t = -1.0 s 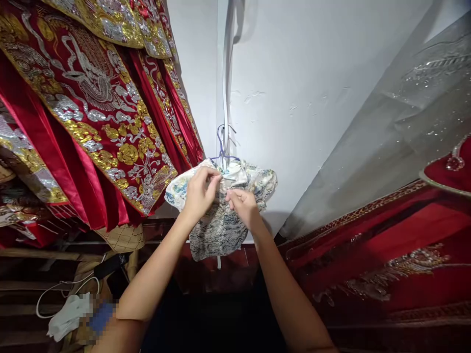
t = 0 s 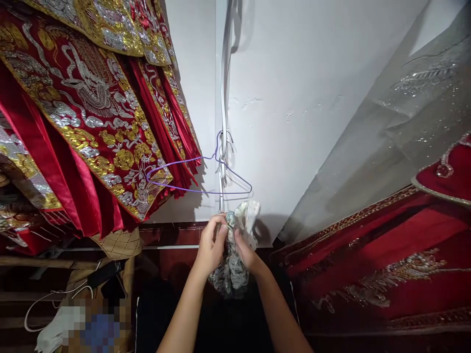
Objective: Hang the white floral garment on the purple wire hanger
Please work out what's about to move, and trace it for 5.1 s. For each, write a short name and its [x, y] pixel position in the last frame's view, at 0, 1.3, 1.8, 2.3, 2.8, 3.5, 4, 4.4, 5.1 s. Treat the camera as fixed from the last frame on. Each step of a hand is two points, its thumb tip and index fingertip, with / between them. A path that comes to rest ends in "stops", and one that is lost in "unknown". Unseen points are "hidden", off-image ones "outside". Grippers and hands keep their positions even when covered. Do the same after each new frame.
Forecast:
white floral garment: [234, 247] [221, 231] [215, 238] [235, 225] [230, 223] [217, 274] [208, 239] [219, 220] [208, 219]
purple wire hanger: [210, 173] [210, 173] [235, 176] [231, 167] [220, 161] [206, 216] [232, 184] [227, 169] [230, 168]
left hand: [224, 224]/[225, 223] [181, 182]/[187, 180] [195, 180]/[202, 172] [194, 172]/[196, 171] [185, 175]/[185, 180] [218, 202]/[222, 207] [198, 195]/[206, 189] [192, 222]/[191, 218] [189, 242]/[179, 234]
right hand: [233, 230]/[220, 232] [243, 210]/[240, 210] [238, 215]/[230, 212] [278, 186]/[276, 183] unknown

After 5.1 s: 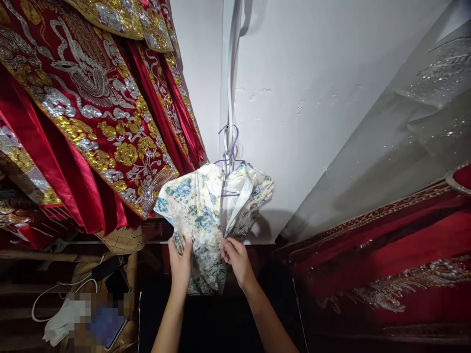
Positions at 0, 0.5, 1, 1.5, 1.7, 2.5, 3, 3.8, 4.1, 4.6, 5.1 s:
white floral garment: [212, 218] [237, 204] [236, 217] [235, 226] [234, 213] [239, 259] [234, 244] [234, 236] [234, 230] [247, 230] [253, 231]
purple wire hanger: [230, 167] [230, 167] [230, 167] [230, 167] [230, 167] [230, 167] [230, 167] [230, 167] [230, 167] [256, 171] [253, 173]
left hand: [192, 240]/[182, 232] [233, 231]/[233, 227] [237, 250]/[236, 254] [237, 180]/[238, 184] [192, 167]/[194, 170] [238, 216]/[239, 218] [214, 241]/[211, 248] [197, 214]/[189, 215] [199, 193]/[199, 192] [204, 184]/[212, 182] [199, 180]/[200, 179]
right hand: [222, 239]/[222, 253] [225, 209]/[225, 222] [246, 170]/[243, 179] [239, 187]/[238, 198] [236, 201]/[236, 213] [240, 220]/[223, 225] [236, 188]/[231, 180] [267, 201]/[273, 211] [261, 205]/[261, 213] [300, 198]/[297, 185] [308, 205]/[310, 181]

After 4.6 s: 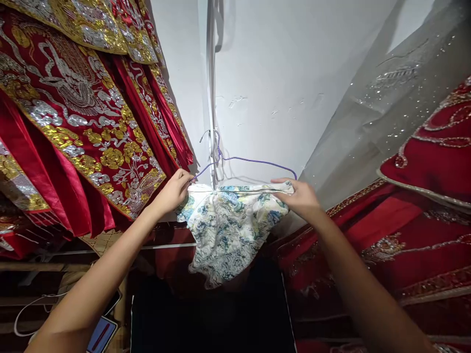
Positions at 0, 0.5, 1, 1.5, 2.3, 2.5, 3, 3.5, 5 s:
white floral garment: [230, 226] [234, 226] [225, 224] [235, 211] [196, 236] [201, 235] [212, 218] [225, 220] [219, 215]
purple wire hanger: [231, 171] [229, 173] [216, 167] [233, 153] [183, 186] [188, 180] [197, 167] [213, 173] [205, 173]
left hand: [189, 185]/[197, 182] [184, 181]/[186, 180] [189, 177]/[193, 174] [194, 162]/[192, 155] [175, 178]/[173, 190] [178, 174]/[172, 187] [170, 168]/[167, 160] [202, 210]/[196, 205] [214, 239]/[216, 242]
right hand: [275, 194]/[273, 182] [280, 200]/[282, 178] unknown

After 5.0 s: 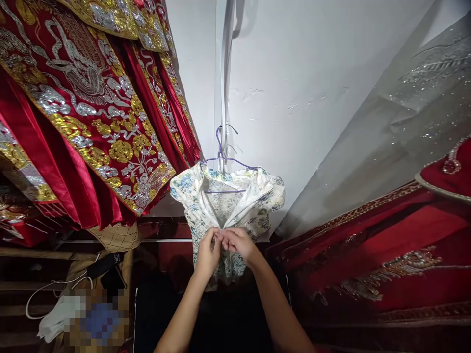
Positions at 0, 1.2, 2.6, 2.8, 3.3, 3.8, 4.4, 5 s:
white floral garment: [227, 214] [221, 206] [217, 224] [222, 227] [235, 219] [232, 222] [215, 243] [223, 239]
purple wire hanger: [223, 168] [223, 168] [223, 168] [223, 168] [226, 169] [219, 162] [190, 186] [230, 191]
left hand: [221, 238]/[223, 240] [181, 202]/[183, 207] [185, 207]/[182, 212] [198, 191]/[198, 191] [183, 172]/[185, 170] [187, 174]/[189, 172] [190, 161]/[190, 179] [179, 195]/[184, 180]
right hand: [223, 226]/[221, 237] [218, 226]/[217, 239] [248, 200]/[245, 201] [248, 210]/[241, 205] [270, 187]/[281, 190] unknown

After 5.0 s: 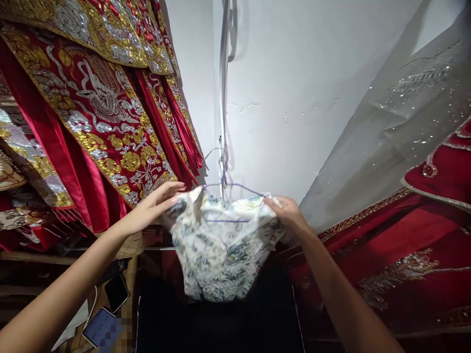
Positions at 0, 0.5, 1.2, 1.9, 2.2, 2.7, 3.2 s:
white floral garment: [222, 243] [214, 211] [218, 218] [226, 217] [224, 207] [231, 211] [224, 214]
purple wire hanger: [227, 196] [230, 169] [227, 173] stops
left hand: [181, 201]/[185, 187] [172, 180]/[160, 165] [201, 236]/[202, 229] [225, 237]/[226, 230] [226, 221]/[227, 212] [231, 238]/[236, 234] [236, 224]/[231, 222]
right hand: [262, 201]/[261, 207] [265, 178]/[265, 187] unknown

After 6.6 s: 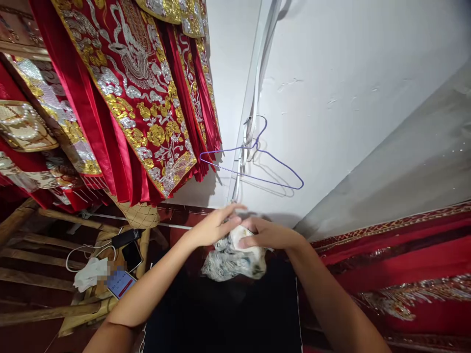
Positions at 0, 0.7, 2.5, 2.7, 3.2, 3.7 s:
white floral garment: [237, 255] [233, 226] [248, 218] [256, 211] [230, 274] [233, 223]
purple wire hanger: [252, 162] [252, 162] [257, 157] [258, 150] [242, 184] [230, 167]
left hand: [242, 222]/[245, 221] [192, 212]/[193, 215] [203, 153]/[212, 165] [211, 153]/[211, 155] [254, 193]/[256, 182] [222, 150]/[219, 139]
right hand: [243, 246]/[246, 246] [272, 202]/[264, 199] [315, 183]/[297, 186] [322, 179]/[308, 178] [277, 314]/[245, 261] [289, 176]/[281, 187]

